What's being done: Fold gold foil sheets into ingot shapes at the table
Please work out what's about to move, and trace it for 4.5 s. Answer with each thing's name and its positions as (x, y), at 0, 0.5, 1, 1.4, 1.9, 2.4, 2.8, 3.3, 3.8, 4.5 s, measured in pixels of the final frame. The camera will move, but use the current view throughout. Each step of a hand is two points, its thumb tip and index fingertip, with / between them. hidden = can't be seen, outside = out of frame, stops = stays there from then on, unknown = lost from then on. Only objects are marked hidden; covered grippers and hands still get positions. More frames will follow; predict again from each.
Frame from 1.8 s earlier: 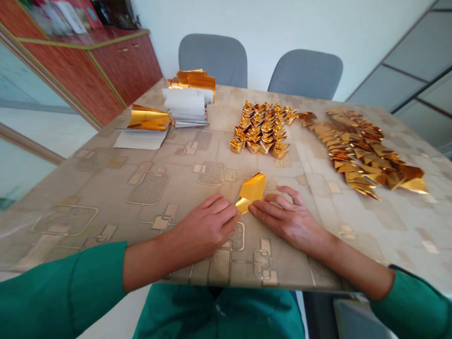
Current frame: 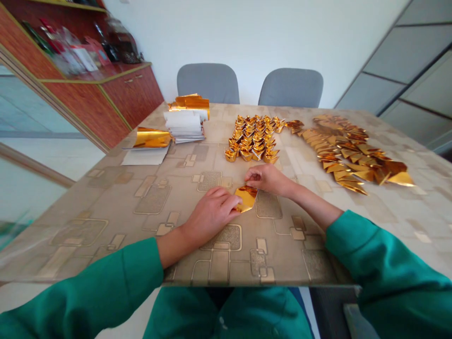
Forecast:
folded gold foil sheet: (246, 197) (244, 199) (243, 199) (245, 195) (243, 199) (243, 199) (246, 197) (241, 197) (252, 214) (254, 213)
left hand: (240, 210)/(237, 208) (239, 206)/(242, 199) (237, 205)/(242, 194) (237, 205)/(242, 194) (237, 205)/(242, 193) (238, 204)/(244, 193) (236, 205)/(242, 194) (235, 203)/(238, 183) (244, 210)/(243, 215) (245, 258)/(259, 232)
right hand: (247, 182)/(248, 184) (243, 183)/(244, 185) (246, 186)/(247, 188) (255, 193)/(255, 193) (248, 195)/(246, 186) (247, 200)/(245, 189) (253, 187)/(251, 183) (251, 188)/(253, 189) (266, 217)/(269, 224) (271, 233)/(264, 232)

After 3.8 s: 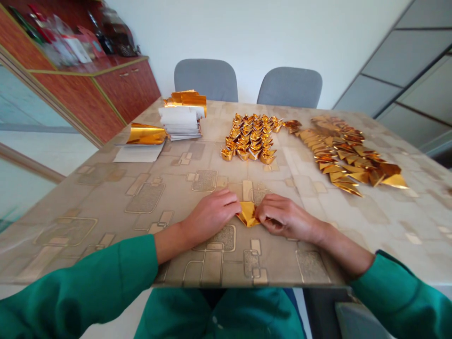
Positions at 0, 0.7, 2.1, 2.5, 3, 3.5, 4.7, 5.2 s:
left hand: (239, 210)/(237, 215) (239, 259)/(253, 232) (240, 235)/(244, 211) (240, 233)/(240, 220) (230, 217)/(239, 216) (234, 226)/(244, 214) (232, 229)/(243, 217) (233, 233)/(245, 213)
right hand: (261, 217)/(264, 225) (265, 234)/(258, 232) (256, 223)/(254, 224) (256, 225)/(254, 227) (253, 205)/(255, 210) (251, 204)/(255, 205) (254, 208)/(252, 207) (255, 216)/(248, 204)

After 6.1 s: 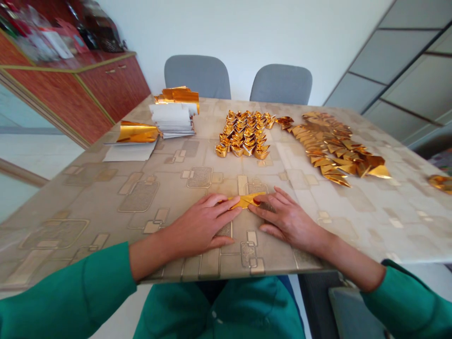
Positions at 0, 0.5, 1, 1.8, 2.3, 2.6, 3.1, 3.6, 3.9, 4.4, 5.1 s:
folded gold foil sheet: (245, 202) (247, 201) (242, 202) (242, 196) (241, 172) (242, 178) (240, 178) (233, 171) (232, 174) (242, 185) (238, 178)
left hand: (234, 241)/(242, 210) (224, 240)/(239, 211) (238, 200)/(235, 193) (241, 193)/(240, 199) (236, 173)/(233, 176) (241, 179)/(239, 180) (241, 179)/(235, 182) (234, 173)/(228, 176) (226, 175)/(225, 174) (241, 185)/(239, 184) (244, 184)/(237, 185)
right hand: (260, 228)/(249, 208) (263, 231)/(252, 203) (255, 208)/(252, 209) (248, 190)/(248, 194) (263, 166)/(258, 171) (251, 173)/(257, 181) (244, 183)/(249, 187) (241, 187)/(250, 188) (248, 186)/(245, 161) (249, 196)/(243, 193) (246, 194)/(246, 190)

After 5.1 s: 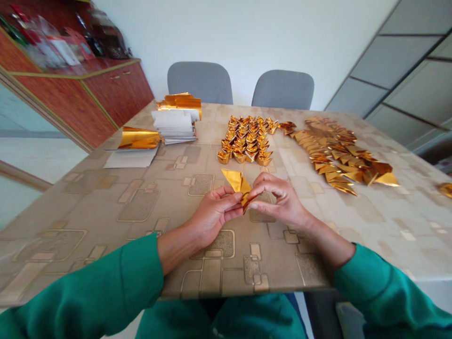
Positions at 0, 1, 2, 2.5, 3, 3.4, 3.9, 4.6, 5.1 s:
left hand: (246, 194)/(240, 194) (245, 194)/(238, 190) (246, 194)/(246, 190) (247, 195)/(249, 195) (244, 192)/(242, 190) (239, 188)/(237, 188) (242, 190)/(239, 192) (241, 189)/(236, 191) (240, 191)/(232, 192)
right hand: (249, 206)/(249, 201) (248, 200)/(253, 201) (244, 195)/(253, 197) (243, 196)/(253, 197) (243, 198)/(250, 194) (246, 195)/(248, 189) (245, 201)/(249, 199) (243, 205)/(239, 204) (244, 199)/(248, 198)

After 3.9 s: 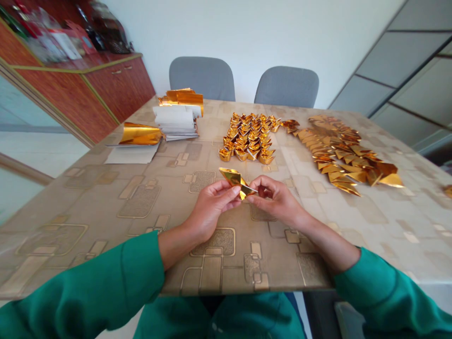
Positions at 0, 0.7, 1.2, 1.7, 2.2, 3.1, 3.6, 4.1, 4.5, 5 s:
right hand: (246, 199)/(251, 197) (245, 204)/(240, 202) (246, 197)/(249, 197) (248, 188)/(255, 193) (245, 194)/(252, 194) (243, 191)/(243, 201) (244, 191)/(249, 202) (247, 190)/(255, 200) (249, 187)/(254, 198) (244, 195)/(256, 200)

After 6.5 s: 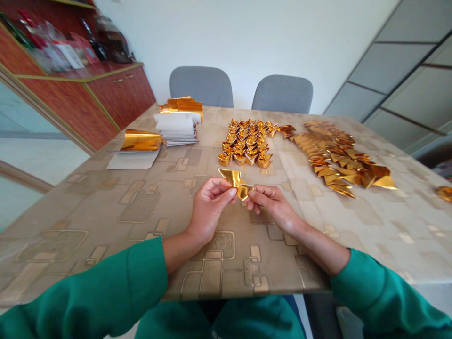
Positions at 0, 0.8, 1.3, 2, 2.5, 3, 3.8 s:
folded gold foil sheet: (236, 184) (241, 183) (242, 193) (240, 193) (240, 201) (242, 200) (241, 192)
left hand: (239, 191)/(229, 189) (238, 195)/(245, 195) (240, 191)/(231, 193) (238, 190)/(227, 191) (237, 193)/(232, 193) (244, 199)/(235, 199) (244, 192)/(236, 195)
right hand: (248, 191)/(246, 205) (256, 184)/(253, 204) (243, 193)/(250, 201) (245, 193)/(252, 202) (245, 207)/(237, 198) (243, 213)/(237, 212) (243, 199)/(249, 202)

